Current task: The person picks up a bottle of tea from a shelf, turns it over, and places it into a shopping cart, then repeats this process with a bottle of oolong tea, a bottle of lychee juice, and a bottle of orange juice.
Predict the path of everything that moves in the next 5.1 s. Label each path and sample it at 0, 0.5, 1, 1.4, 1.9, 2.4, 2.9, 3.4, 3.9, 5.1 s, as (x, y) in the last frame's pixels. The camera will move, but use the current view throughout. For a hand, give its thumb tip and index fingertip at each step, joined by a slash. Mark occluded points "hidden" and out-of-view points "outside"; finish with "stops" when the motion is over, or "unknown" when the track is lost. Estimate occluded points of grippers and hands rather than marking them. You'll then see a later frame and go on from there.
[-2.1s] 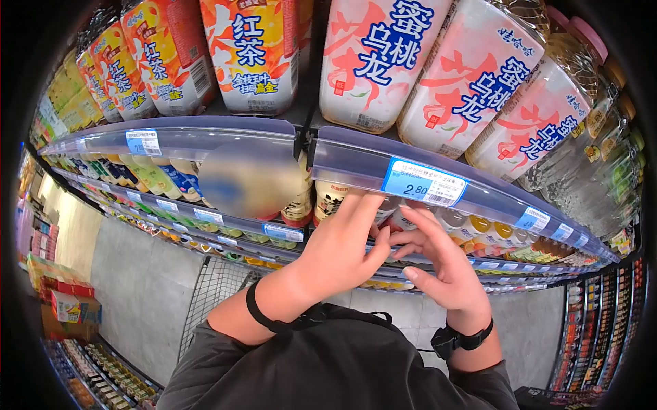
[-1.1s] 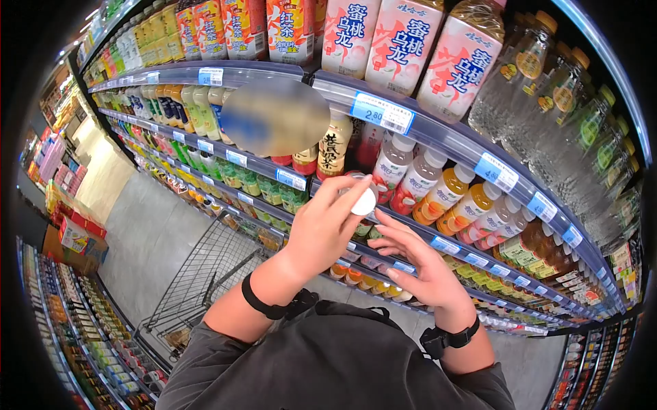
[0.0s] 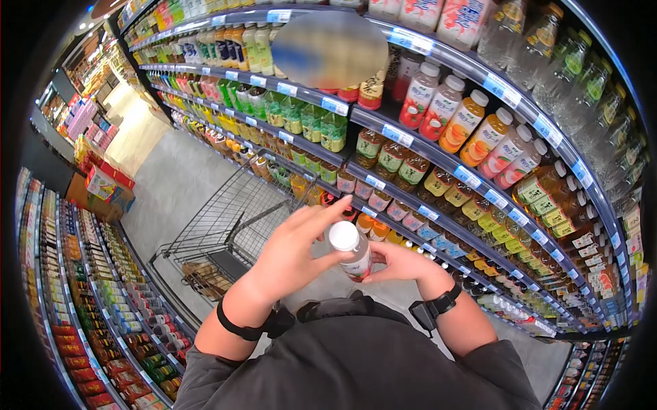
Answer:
lychee drink bottle with white cap: (352, 251) (238, 282) (201, 293) (195, 281) (239, 264) (262, 267) (264, 267) (264, 272) (264, 272) hidden
left hand: (346, 257)/(350, 197) (200, 282)/(196, 261) (170, 304)/(171, 298) (169, 290)/(171, 285) (225, 262)/(223, 262) (258, 269)/(253, 270) (262, 271)/(256, 273) (241, 263)/(241, 266) (173, 286)/(174, 281) (259, 231)/(263, 226)
right hand: (364, 283)/(350, 254) (268, 291)/(263, 278) (210, 274)/(213, 281) (202, 258)/(206, 265) (242, 257)/(243, 262) (255, 273)/(260, 276) (258, 273)/(263, 278) (263, 245)/(266, 249) (249, 229)/(249, 234) (419, 276)/(412, 272)

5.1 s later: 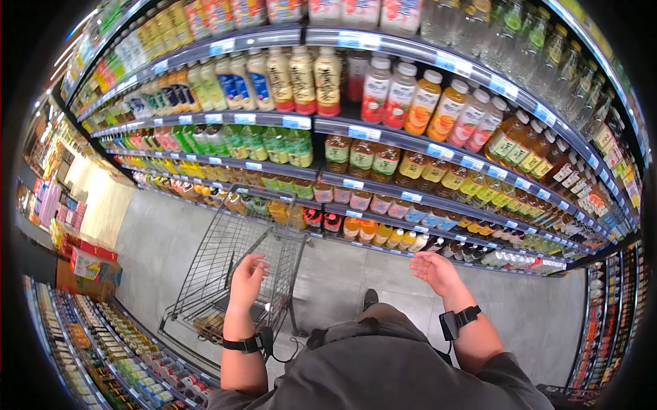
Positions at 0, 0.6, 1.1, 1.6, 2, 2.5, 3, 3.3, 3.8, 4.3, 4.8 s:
lychee drink bottle with white cap: (376, 91) (376, 91) (376, 91) (376, 91) (375, 93) (378, 106) (389, 145) (395, 194) (370, 246) (267, 322) (223, 360)
left hand: (261, 265)/(263, 258) (333, 195)/(333, 185) (365, 98)/(365, 81) (378, 72)/(375, 65) (380, 77)/(376, 66) (379, 102)/(383, 76) (401, 145)/(400, 115) (409, 195)/(406, 168) (385, 247)/(380, 219) (255, 347)/(225, 314) (198, 382)/(172, 358)
right hand: (425, 257)/(417, 255) (466, 196)/(460, 193) (431, 116)/(423, 110) (389, 88)/(388, 74) (390, 89)/(387, 74) (390, 100)/(386, 79) (409, 143)/(401, 114) (418, 194)/(407, 167) (378, 266)/(355, 224) (281, 346)/(255, 328) (223, 370)/(216, 355)

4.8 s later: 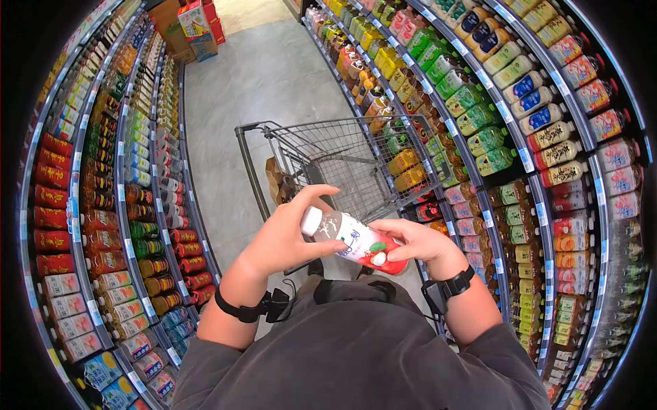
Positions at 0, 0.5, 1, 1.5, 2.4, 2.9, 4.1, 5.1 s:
lychee drink bottle with white cap: (356, 242) (336, 189) (345, 174) (343, 192) (346, 198) (345, 197) (354, 199) hidden
left hand: (341, 248)/(335, 191) (320, 192)/(313, 172) (339, 165)/(338, 162) (342, 192)/(337, 186) (346, 206)/(336, 201) (345, 202)/(335, 201) (276, 208)/(276, 197) (486, 235)/(490, 227)
right hand: (382, 261)/(360, 233) (372, 180)/(358, 173) (362, 170)/(354, 171) (347, 197)/(345, 198) (344, 203)/(343, 206) (343, 204)/(340, 205) (430, 236)/(423, 230) (506, 327)/(505, 319)

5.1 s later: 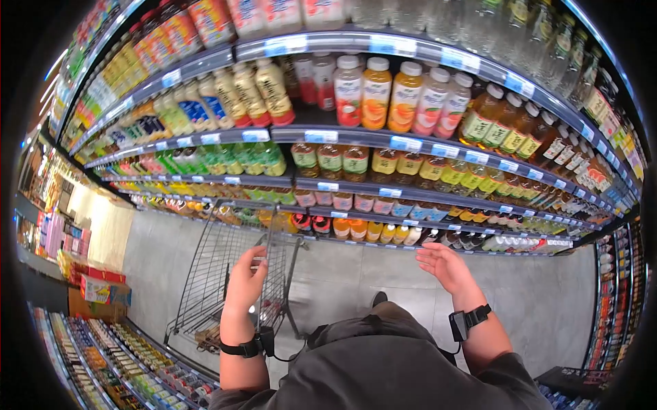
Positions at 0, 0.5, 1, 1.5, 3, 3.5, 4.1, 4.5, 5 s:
lychee drink bottle with white cap: (348, 92) (348, 92) (348, 92) (348, 92) (358, 121) (345, 184) (243, 293) (200, 336) (198, 327)
left hand: (265, 263)/(264, 250) (334, 204)/(331, 186) (323, 125)/(319, 103) (343, 73)/(341, 60) (364, 123)/(368, 95) (353, 176)/(336, 138) (208, 309)/(194, 290) (182, 361)/(173, 350) (182, 342)/(174, 334)
right hand: (435, 251)/(425, 244) (479, 222)/(469, 215) (439, 168)/(426, 156) (371, 104)/(369, 70) (365, 128)/(359, 91) (362, 205)/(339, 174) (281, 300)/(260, 281) (199, 312)/(201, 310) (196, 300)/(199, 303)

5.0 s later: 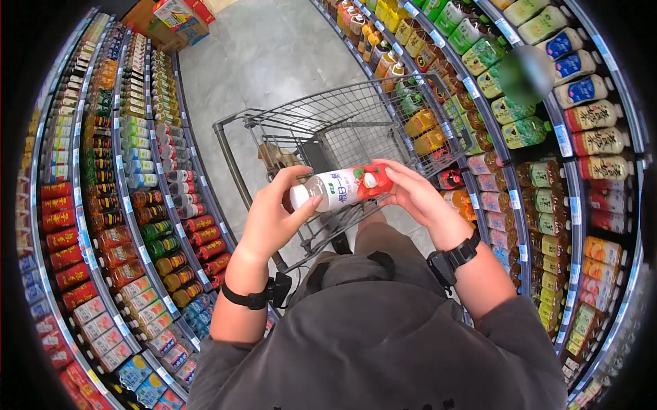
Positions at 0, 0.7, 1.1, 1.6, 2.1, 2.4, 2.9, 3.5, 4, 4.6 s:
lychee drink bottle with white cap: (343, 188) (343, 151) (341, 158) (344, 163) (341, 168) (341, 168) (341, 168) (341, 168) hidden hidden
left hand: (317, 199)/(308, 172) (346, 142)/(340, 134) (342, 158)/(335, 148) (346, 167)/(339, 160) (340, 155)/(329, 152) (317, 136)/(309, 127) (210, 203)/(205, 189) (293, 182)/(288, 158) (495, 216)/(500, 193) (562, 267)/(569, 252)
right hand: (391, 169)/(373, 163) (356, 147)/(350, 152) (348, 163)/(345, 163) (349, 168)/(347, 167) (363, 163)/(361, 163) (386, 150)/(381, 151) (430, 181)/(419, 173) (489, 262)/(484, 251) (519, 323)/(519, 314) (536, 346)/(538, 339)

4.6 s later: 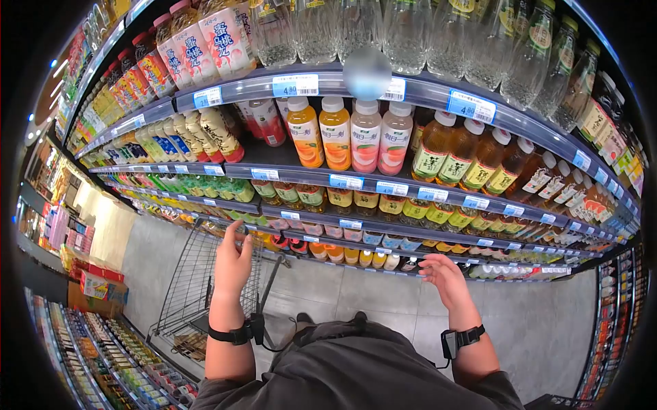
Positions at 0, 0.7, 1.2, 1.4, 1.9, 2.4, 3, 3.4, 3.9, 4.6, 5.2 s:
orange juice bottle with white cap: (305, 133) (305, 133) (304, 137) (305, 141) (301, 147) (302, 167) (314, 248) (306, 278) (209, 314) (164, 345) (167, 316)
left hand: (248, 239)/(241, 223) (267, 157)/(265, 137) (298, 123)/(297, 106) (307, 137)/(308, 120) (303, 157)/(302, 127) (301, 171)/(301, 137) (315, 249)/(310, 212) (314, 297)/(298, 251) (181, 333)/(174, 293) (134, 350)/(135, 342) (144, 319)/(145, 323)
right hand: (434, 264)/(426, 258) (354, 190)/(342, 154) (300, 140)/(304, 105) (301, 143)/(305, 123) (297, 147)/(299, 117) (304, 181)/(289, 142) (330, 253)/(323, 201) (319, 291)/(303, 256) (234, 328)/(218, 303) (175, 345)/(169, 334) (164, 297)/(169, 304)

